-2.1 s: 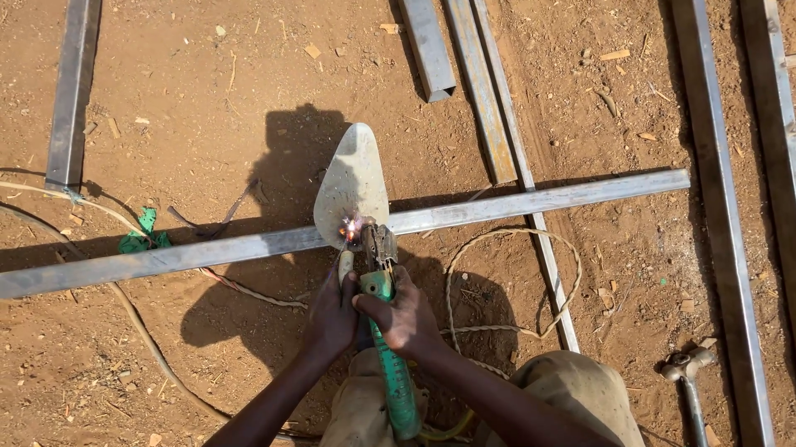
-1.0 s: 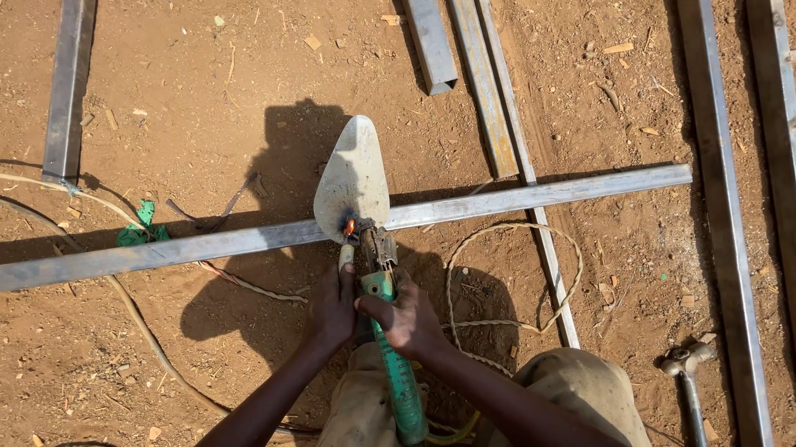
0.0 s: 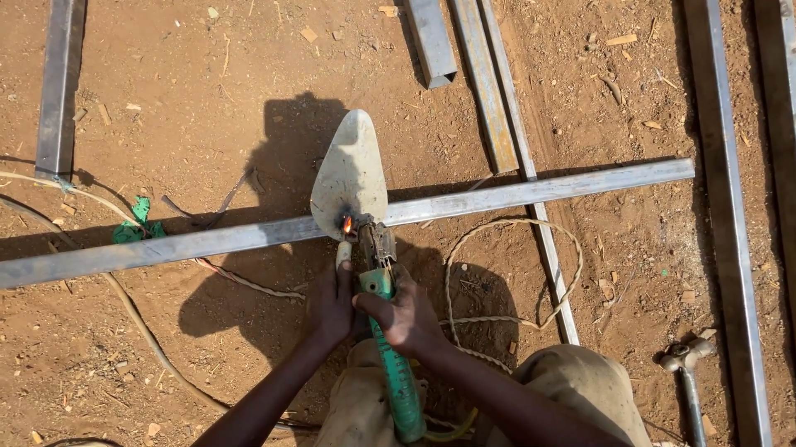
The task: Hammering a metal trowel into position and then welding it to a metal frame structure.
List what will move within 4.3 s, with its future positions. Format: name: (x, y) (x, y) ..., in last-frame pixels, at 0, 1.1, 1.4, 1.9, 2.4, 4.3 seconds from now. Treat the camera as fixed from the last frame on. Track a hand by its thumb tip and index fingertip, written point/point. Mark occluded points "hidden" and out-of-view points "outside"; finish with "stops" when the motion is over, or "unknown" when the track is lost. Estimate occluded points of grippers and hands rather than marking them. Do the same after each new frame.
green welding electrode holder: (389, 332) (390, 318) stops
left hand: (347, 264)/(343, 262) (345, 263)/(348, 281) (344, 261)/(349, 284) (344, 260)/(349, 278) (345, 263)/(349, 280) (354, 264)/(356, 274)
right hand: (396, 290)/(390, 291) (349, 286)/(383, 258) (360, 276)/(371, 262) (328, 285)/(368, 256) (355, 258)/(379, 254) (361, 280)/(368, 250)

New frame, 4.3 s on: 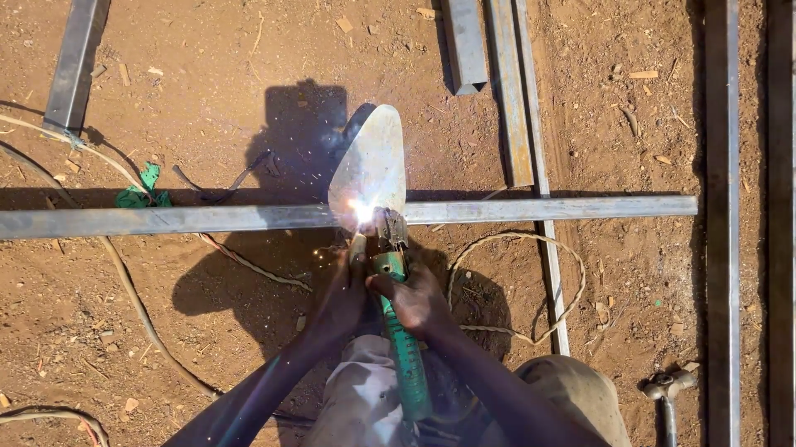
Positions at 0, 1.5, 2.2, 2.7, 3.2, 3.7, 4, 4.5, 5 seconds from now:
metal trowel: (368, 176) (377, 223) (381, 222) (371, 250) (376, 250) (371, 252) stops
green welding electrode holder: (399, 315) (477, 327) (465, 318) (448, 319) (444, 301) (433, 297) (431, 297) (430, 298) (441, 289)
left hand: (364, 260)/(362, 270) (296, 132)/(305, 143) (288, 130)/(297, 133) (352, 120)/(348, 127) (363, 116)/(355, 124) (360, 120)/(351, 129) (351, 122)/(344, 133) stops
right hand: (376, 275)/(384, 247) (449, 298)/(450, 282) (432, 289)/(447, 259) (413, 293)/(420, 265) (393, 289)/(423, 253) (390, 286)/(417, 257) (387, 287)/(411, 264) (383, 282)/(407, 276) (399, 271)/(413, 256)

